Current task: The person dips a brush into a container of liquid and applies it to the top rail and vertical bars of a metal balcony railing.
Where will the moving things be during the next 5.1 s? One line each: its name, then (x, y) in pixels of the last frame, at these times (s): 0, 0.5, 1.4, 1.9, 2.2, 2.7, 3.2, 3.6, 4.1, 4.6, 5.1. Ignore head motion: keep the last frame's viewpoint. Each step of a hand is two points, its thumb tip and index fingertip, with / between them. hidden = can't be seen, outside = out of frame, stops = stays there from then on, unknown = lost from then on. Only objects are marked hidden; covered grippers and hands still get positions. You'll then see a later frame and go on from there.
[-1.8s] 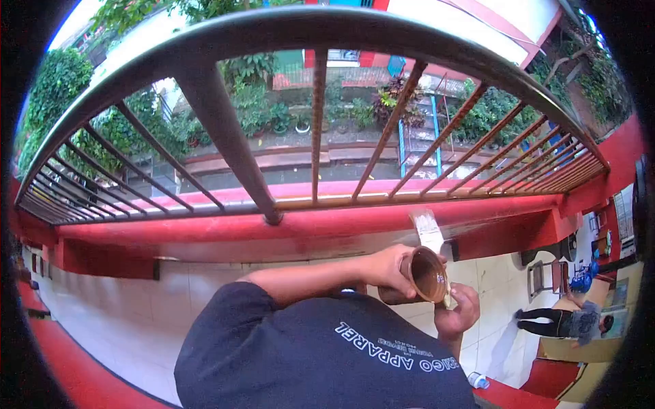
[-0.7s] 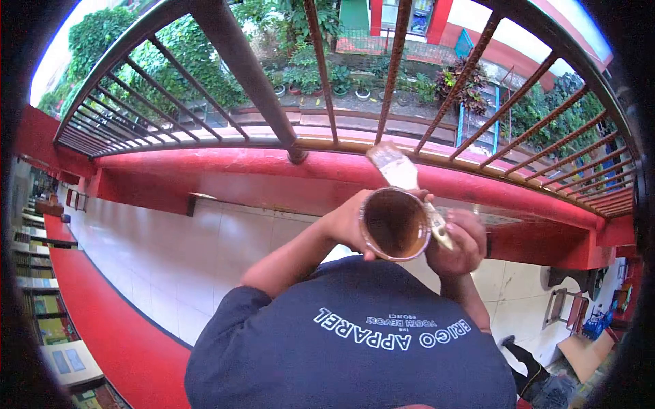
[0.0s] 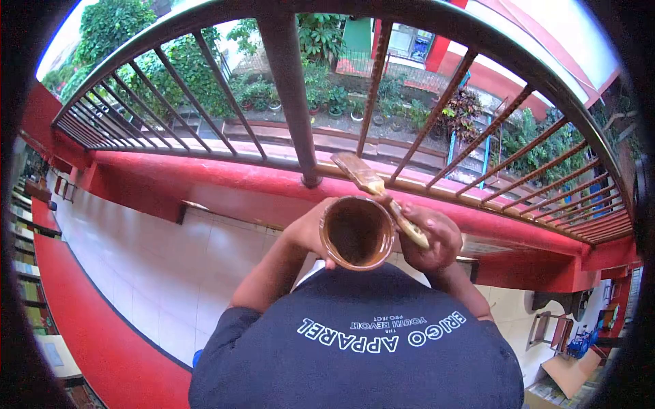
small round can of brown paint: (357, 233) (343, 216) (321, 221) (322, 230) (323, 227) (330, 231) (332, 229) (356, 214) (403, 195) (406, 147) (383, 157)
wooden-handled paintbrush: (377, 194) (445, 174) (315, 204) (320, 218) (334, 213) (339, 223) (391, 215) (422, 212) (488, 200) (500, 174) (610, 129)
left hand: (324, 274)/(382, 201) (339, 266)/(358, 180) (347, 239)/(298, 192) (346, 243)/(300, 202) (350, 251)/(301, 200) (353, 249)/(310, 202) (353, 245)/(316, 199) (378, 235)/(339, 183) (429, 231)/(385, 160) (436, 194)/(387, 104) (401, 211)/(377, 118)
right hand: (397, 227)/(422, 222) (487, 206)/(522, 186) (319, 207)/(319, 188) (321, 227)/(316, 205) (338, 217)/(340, 206) (345, 225)/(348, 215) (420, 200)/(422, 196) (457, 209)/(454, 207) (515, 211)/(512, 208) (539, 196)/(538, 188) (633, 177)/(631, 167)

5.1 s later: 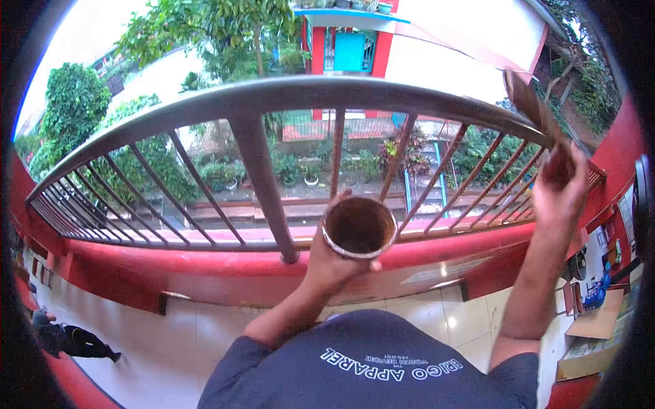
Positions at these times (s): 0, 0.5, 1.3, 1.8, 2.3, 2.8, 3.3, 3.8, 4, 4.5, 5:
small round can of brown paint: (359, 227) (300, 260) (266, 245) (261, 250) (250, 250) (256, 241) (272, 237) (268, 251) (259, 257) (280, 242) hidden
wooden-handled paintbrush: (542, 123) outside (278, 21) (348, 27) (412, 27) (500, 94) (518, 113) (432, 56) (490, 57) (543, 135) (527, 143)
left hand: (386, 266)/(345, 193) (325, 294)/(288, 230) (293, 276)/(253, 222) (290, 280)/(245, 225) (282, 282)/(234, 224) (280, 283)/(242, 213) (294, 283)/(262, 206) (291, 304)/(255, 216) (265, 287)/(241, 226) (302, 288)/(259, 204) unknown
right hand: (574, 149)/(570, 142) outside outside outside outside (536, 73)/(540, 75) (557, 110)/(559, 108) (434, 16)/(443, 28) (506, 22)/(508, 33) (571, 137)/(574, 138) (543, 171)/(554, 170)

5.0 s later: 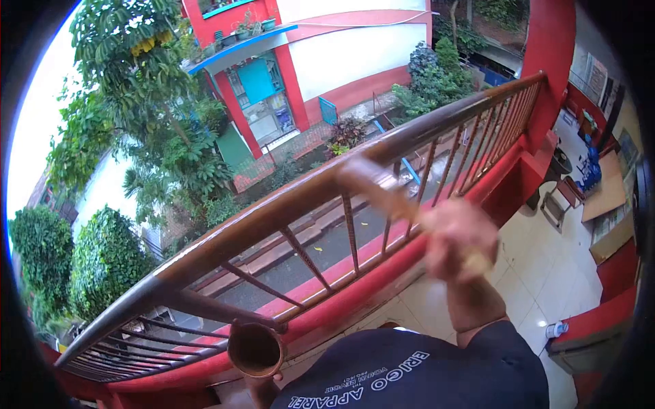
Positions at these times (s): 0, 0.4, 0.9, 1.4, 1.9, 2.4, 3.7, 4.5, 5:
small round can of brown paint: hidden hidden hidden hidden hidden hidden (327, 325) (364, 285) (364, 279)
wooden-handled paintbrush: (404, 210) (394, 236) (461, 114) (462, 166) (512, 121) (482, 171) (484, 73) (459, 59) (479, 66)
right hand: (438, 231)/(451, 230) (419, 265)/(439, 262) (481, 96)/(490, 99) (466, 193)/(474, 195) (516, 131)/(519, 131) (490, 187)/(496, 187) (471, 53)/(473, 45) (456, 31)/(454, 27) (468, 51)/(468, 45)

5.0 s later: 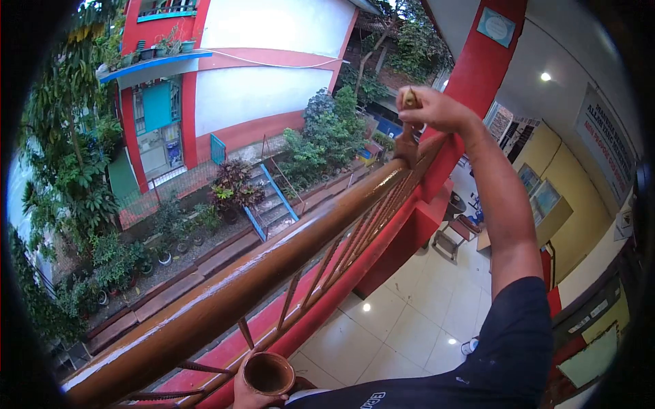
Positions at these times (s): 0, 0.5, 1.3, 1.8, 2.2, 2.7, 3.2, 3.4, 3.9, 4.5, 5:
small round can of brown paint: (268, 374) (273, 373) (272, 380) (257, 382) (259, 385) (264, 381) (260, 380) (259, 381) (246, 408) outside outside
wooden-handled paintbrush: (408, 133) (363, 127) (231, 144) (239, 159) (330, 142) (245, 139) (164, 156) (37, 273) hidden hidden hidden
left hand: (287, 398)/(256, 350) (293, 398)/(260, 351) (292, 408)/(261, 356) (280, 404)/(251, 361) (279, 408)/(248, 361) (284, 403)/(255, 360) (281, 401)/(250, 359) (282, 401)/(249, 359) outside/(228, 387) outside outside
right hand: (400, 115)/(401, 108) (362, 100)/(359, 89) (218, 70)/(228, 81) (216, 92)/(233, 91) (303, 123)/(308, 112) (221, 85)/(235, 88) (144, 79)/(162, 86) unknown

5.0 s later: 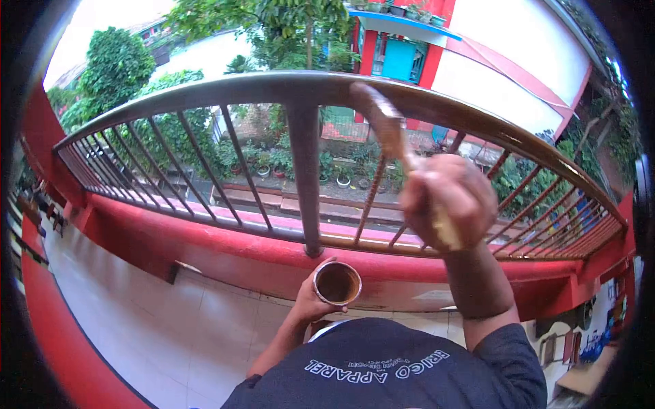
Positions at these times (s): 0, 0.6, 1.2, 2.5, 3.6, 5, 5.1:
small round can of brown paint: (337, 283) (339, 295) (358, 279) (360, 279) (352, 253) (335, 282) (336, 280)
wooden-handled paintbrush: (401, 151) (480, 173) (407, 290) (373, 276) (457, 182) (431, 172) (505, 187)
left hand: (349, 310)/(334, 259) (352, 323)/(336, 269) (382, 301)/(344, 252) (376, 289)/(345, 256) (374, 273)/(339, 224) (358, 303)/(324, 258) (358, 302)/(327, 255)
right hand: (405, 176)/(424, 174) (479, 205)/(500, 210) (429, 273)/(440, 272) (368, 276)/(377, 271) (486, 212)/(501, 212) (421, 197)/(444, 200) (506, 206)/(519, 211)

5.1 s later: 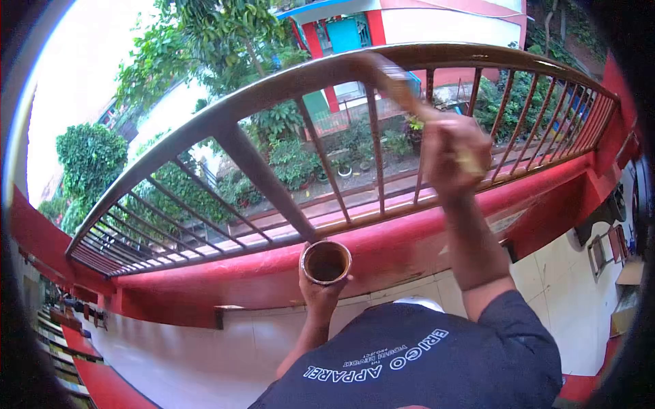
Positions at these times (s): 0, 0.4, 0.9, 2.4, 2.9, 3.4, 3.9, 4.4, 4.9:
small round can of brown paint: (325, 263) (353, 252) (383, 230) (420, 226) (429, 227) (421, 230) (411, 236) (363, 252) (354, 259)
wooden-handled paintbrush: (414, 105) (451, 113) (583, 102) (588, 112) (598, 116) (590, 104) (578, 109) (563, 207) (561, 216)
left hand: (353, 276)/(310, 244) (379, 265)/(337, 234) (412, 243)/(369, 217) (440, 243)/(406, 209) (446, 244)/(418, 210) (441, 246)/(408, 213) (434, 250)/(394, 217) (392, 268)/(342, 228) (369, 277)/(324, 236)
right hand: (430, 124)/(443, 122) (445, 147)/(461, 150) (588, 109)/(592, 113) (589, 120)/(592, 122) (600, 121)/(601, 122) (601, 114)/(602, 115) (579, 122)/(584, 124) (573, 211)/(578, 215) (576, 219)/(581, 222)

